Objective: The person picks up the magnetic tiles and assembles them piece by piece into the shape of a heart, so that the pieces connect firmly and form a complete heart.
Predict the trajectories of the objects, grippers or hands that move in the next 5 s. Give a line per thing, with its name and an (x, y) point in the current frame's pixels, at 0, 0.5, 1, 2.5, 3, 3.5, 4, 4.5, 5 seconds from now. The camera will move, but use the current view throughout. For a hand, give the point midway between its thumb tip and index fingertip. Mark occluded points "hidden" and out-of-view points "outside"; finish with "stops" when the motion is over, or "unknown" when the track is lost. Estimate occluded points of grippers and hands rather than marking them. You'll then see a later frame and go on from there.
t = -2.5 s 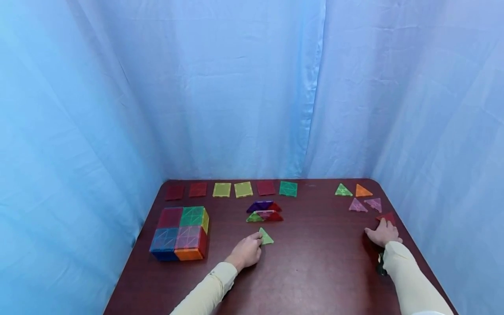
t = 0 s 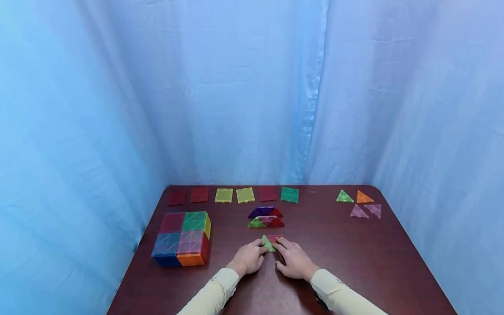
pink triangle tile: (358, 212) (358, 212) (358, 212) (332, 222) (312, 231) (285, 244) stops
right hand: (278, 251) (279, 251) (318, 221) (335, 226) (317, 237) (292, 250) (286, 244) stops

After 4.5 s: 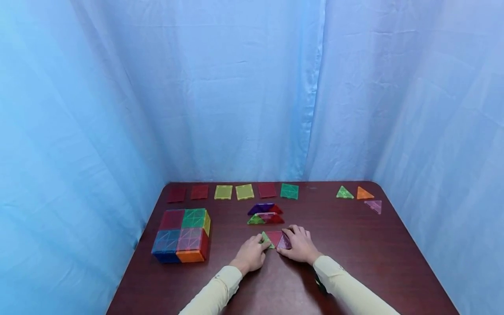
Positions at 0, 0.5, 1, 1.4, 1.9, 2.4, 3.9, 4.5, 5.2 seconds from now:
light green triangle tile: (267, 242) (267, 242) (263, 247) (264, 249) (264, 248) (263, 239) (256, 233) stops
red triangle tile: (274, 237) (274, 238) (272, 241) (272, 242) (272, 242) (272, 238) (267, 230) stops
pink triangle tile: (283, 242) (283, 242) (284, 242) (284, 242) (281, 245) (283, 238) (278, 232) stops
left hand: (271, 246) (270, 244) (264, 238) (266, 242) (268, 245) (265, 235) (255, 235) stops
right hand: (283, 238) (284, 240) (281, 240) (282, 239) (282, 240) (282, 236) (285, 232) (309, 211) (334, 197)

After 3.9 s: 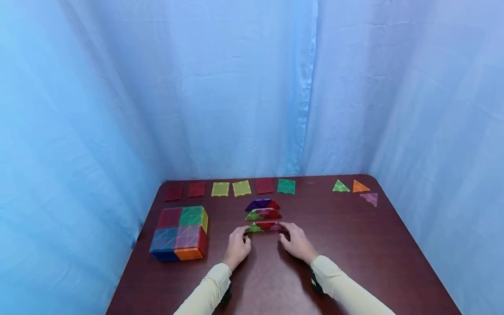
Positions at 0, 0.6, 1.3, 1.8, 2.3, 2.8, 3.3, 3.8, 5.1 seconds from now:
light green triangle tile: (340, 186) (340, 186) (341, 186) (334, 194) (326, 201) (314, 221) (290, 243) (285, 246) (276, 244)
left hand: (253, 230) (253, 229) (251, 230) (251, 231) (252, 234) (258, 245) (277, 250) (282, 251) (273, 251)
right hand: (283, 227) (306, 206) (331, 191) (329, 193) (326, 206) (318, 224) (295, 247) (289, 249) (355, 198)

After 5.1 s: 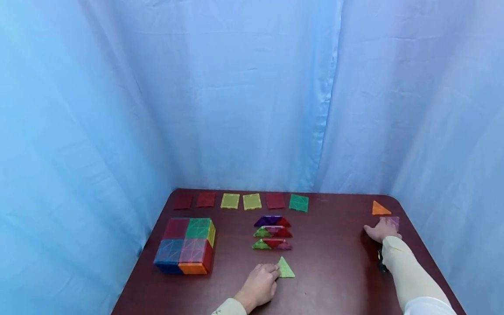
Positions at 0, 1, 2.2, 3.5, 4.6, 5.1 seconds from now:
pink triangle tile: (392, 222) (340, 240) (292, 260) stops
orange triangle tile: (380, 209) (380, 209) (380, 209) (380, 209) (377, 207) (354, 222)
right hand: (374, 222) (339, 245) (298, 270) (307, 252) (365, 211) (357, 225)

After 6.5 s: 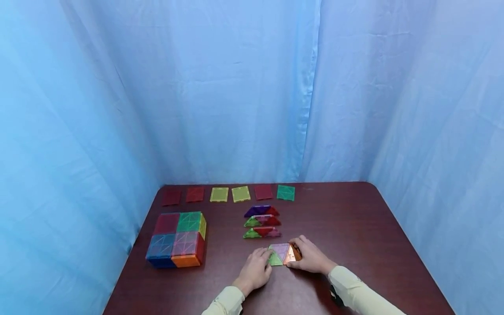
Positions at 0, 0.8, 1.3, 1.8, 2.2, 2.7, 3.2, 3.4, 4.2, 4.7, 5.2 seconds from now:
light green triangle tile: (275, 257) (261, 252) (257, 251) (257, 251) (256, 251) (256, 252) (256, 252) (256, 252) (256, 252) (257, 252) (262, 253)
pink triangle tile: (281, 250) (271, 250) (267, 248) (267, 248) (267, 249) (267, 250) (267, 249) (267, 249) (268, 250) (268, 250) (273, 252)
orange triangle tile: (292, 255) (282, 250) (277, 251) (278, 251) (278, 251) (277, 251) (277, 251) (277, 251) (278, 251) (278, 252) (284, 254)
green square tile: (286, 192) (286, 192) (286, 192) (286, 192) (286, 192) (285, 192) (295, 202) (296, 205) (304, 221) (304, 230) (295, 240)
left hand: (275, 255) (264, 247) (267, 247) (267, 247) (268, 247) (268, 247) (267, 247) (267, 247) (267, 248) (268, 248) (273, 250)
right hand: (291, 252) (280, 249) (284, 251) (289, 244) (297, 215) (291, 201) (298, 206) (299, 205) (308, 218) (306, 227) (295, 238)

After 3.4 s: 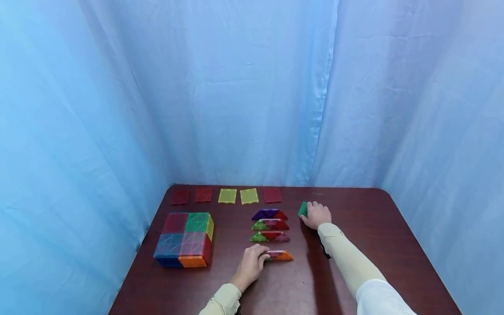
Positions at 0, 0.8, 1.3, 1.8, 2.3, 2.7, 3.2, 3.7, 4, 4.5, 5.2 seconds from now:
light green triangle tile: (258, 237) (258, 237) (258, 237) (258, 237) (258, 237) (258, 237) (258, 237) (262, 237) (263, 238) (269, 241) (269, 241)
green square tile: (305, 210) (313, 227) (313, 237) (304, 246) (298, 249) stops
left hand: (275, 252) (275, 253) (275, 253) (280, 255) (282, 257) (283, 255) (263, 233) (265, 233) (267, 234) (273, 236) (267, 229)
right hand: (308, 210) (317, 224) (315, 233) (304, 244) (297, 247) stops

